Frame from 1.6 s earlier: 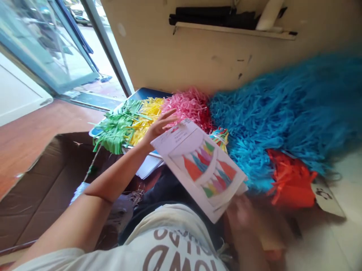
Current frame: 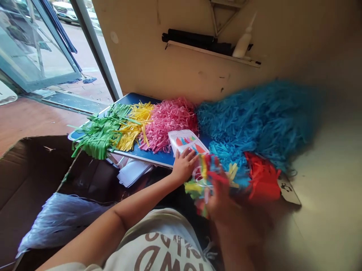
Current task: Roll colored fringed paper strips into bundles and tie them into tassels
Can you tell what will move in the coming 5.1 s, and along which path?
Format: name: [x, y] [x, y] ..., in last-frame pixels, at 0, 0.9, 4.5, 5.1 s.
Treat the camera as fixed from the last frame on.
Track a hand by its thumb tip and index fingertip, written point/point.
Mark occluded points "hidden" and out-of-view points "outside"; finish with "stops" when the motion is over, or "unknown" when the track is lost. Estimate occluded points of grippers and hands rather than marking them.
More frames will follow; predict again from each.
white packaging bag with tassel garland print: [188, 146] [191, 148] [201, 172] [206, 162]
left hand: [194, 163]/[199, 156] [195, 165]/[199, 159] [203, 155]/[201, 148] [198, 149]/[190, 145]
right hand: [212, 187]/[215, 172] [197, 183]/[198, 172] [198, 170]/[200, 164] [228, 175]/[226, 172]

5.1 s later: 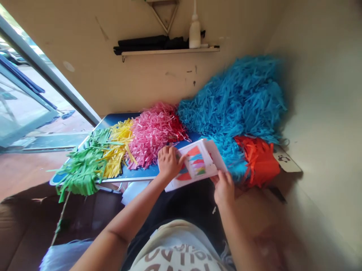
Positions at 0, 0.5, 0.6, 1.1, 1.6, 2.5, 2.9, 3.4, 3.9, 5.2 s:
white packaging bag with tassel garland print: [195, 163] [174, 191] [172, 194] [174, 191] [175, 189] stops
left hand: [184, 154]/[176, 151] [172, 181]/[165, 164] [171, 180]/[163, 166] [168, 173]/[172, 171] [162, 169]/[165, 171] [171, 166]/[175, 165] [167, 166]/[171, 170] [172, 164]/[173, 167] [175, 164]/[174, 166] [176, 159]/[168, 166]
right hand: [221, 170]/[219, 167] [190, 174]/[184, 166] [185, 176]/[185, 170] [186, 168]/[184, 170] [189, 167]/[183, 169] [187, 164]/[182, 161] [190, 168]/[183, 165] [186, 165]/[182, 163] [185, 163]/[183, 163] [188, 162]/[184, 164]

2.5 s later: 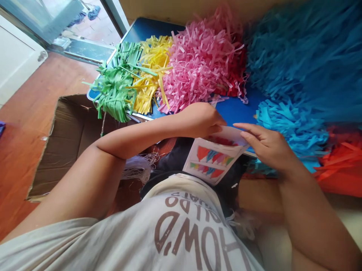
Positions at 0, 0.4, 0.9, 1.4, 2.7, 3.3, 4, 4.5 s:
white packaging bag with tassel garland print: [214, 157] [213, 156] [212, 157] [213, 155] [209, 152] [204, 161] [204, 161] [209, 164]
left hand: [217, 129]/[220, 129] [211, 127]/[212, 132] [219, 126]/[217, 130] [221, 126]/[216, 127] [223, 120]/[206, 124] [224, 137]/[214, 141] [221, 129]/[220, 131] [212, 141]/[219, 129]
right hand: [240, 135]/[232, 127] [241, 140]/[232, 132] [238, 136]/[233, 130] [236, 131]/[231, 129] [238, 131]/[231, 130] [214, 153]/[227, 146] [213, 158]/[231, 143] [228, 163]/[243, 152]

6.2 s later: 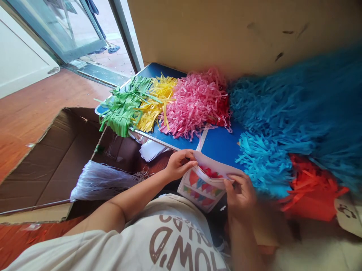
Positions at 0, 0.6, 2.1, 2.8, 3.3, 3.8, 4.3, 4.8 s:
white packaging bag with tassel garland print: [205, 183] [204, 177] [202, 180] [204, 184] [206, 185] [210, 185] [211, 187] [219, 190]
left hand: [197, 162]/[193, 163] [197, 157]/[197, 152] [204, 167]/[199, 148] [209, 165]/[205, 159] [215, 175]/[229, 164] [229, 179]/[232, 175] [228, 183]/[236, 180] [218, 182]/[230, 178]
right hand: [226, 181]/[229, 178] [226, 171]/[231, 161] [214, 167]/[206, 160] [223, 170]/[225, 161] [220, 179]/[221, 169] [220, 182]/[220, 172] [220, 183]/[219, 173] [223, 186]/[228, 174]

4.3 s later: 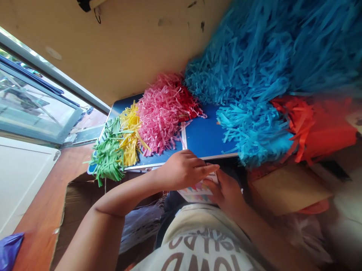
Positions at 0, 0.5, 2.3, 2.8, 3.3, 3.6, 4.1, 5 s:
white packaging bag with tassel garland print: [198, 190] [205, 188] [221, 193] [237, 217] [214, 199] [213, 194] [216, 196] [206, 198]
tan cardboard sheet: [290, 188] [290, 188] hidden [295, 198] [236, 182] [228, 177] [228, 176] [219, 171]
left hand: [208, 178]/[218, 168] [200, 182]/[211, 170] [203, 185]/[218, 187] [212, 216]/[224, 209] [204, 201]/[210, 193] [204, 194]/[212, 188] [207, 194]/[215, 190] [204, 189]/[209, 186]

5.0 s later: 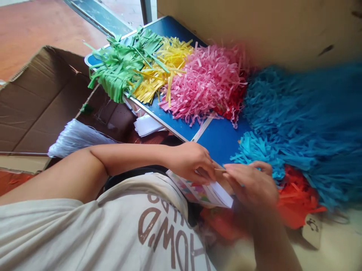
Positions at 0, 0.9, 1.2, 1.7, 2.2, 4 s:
white packaging bag with tassel garland print: [205, 192] [204, 187] [203, 188] [220, 197] [210, 199] [203, 159]
tan cardboard sheet: [225, 181] [226, 180] [236, 187] [226, 224] [231, 215] hidden
left hand: [210, 186]/[214, 186] [210, 181]/[215, 181] [209, 181]/[215, 181] [210, 183]/[221, 187] [210, 189]/[218, 189] [180, 151]/[199, 147]
right hand: [229, 176]/[223, 171] [226, 176]/[224, 176] [269, 186]/[286, 168] [260, 255]/outside [232, 210]/[282, 232] [285, 243]/[345, 254]

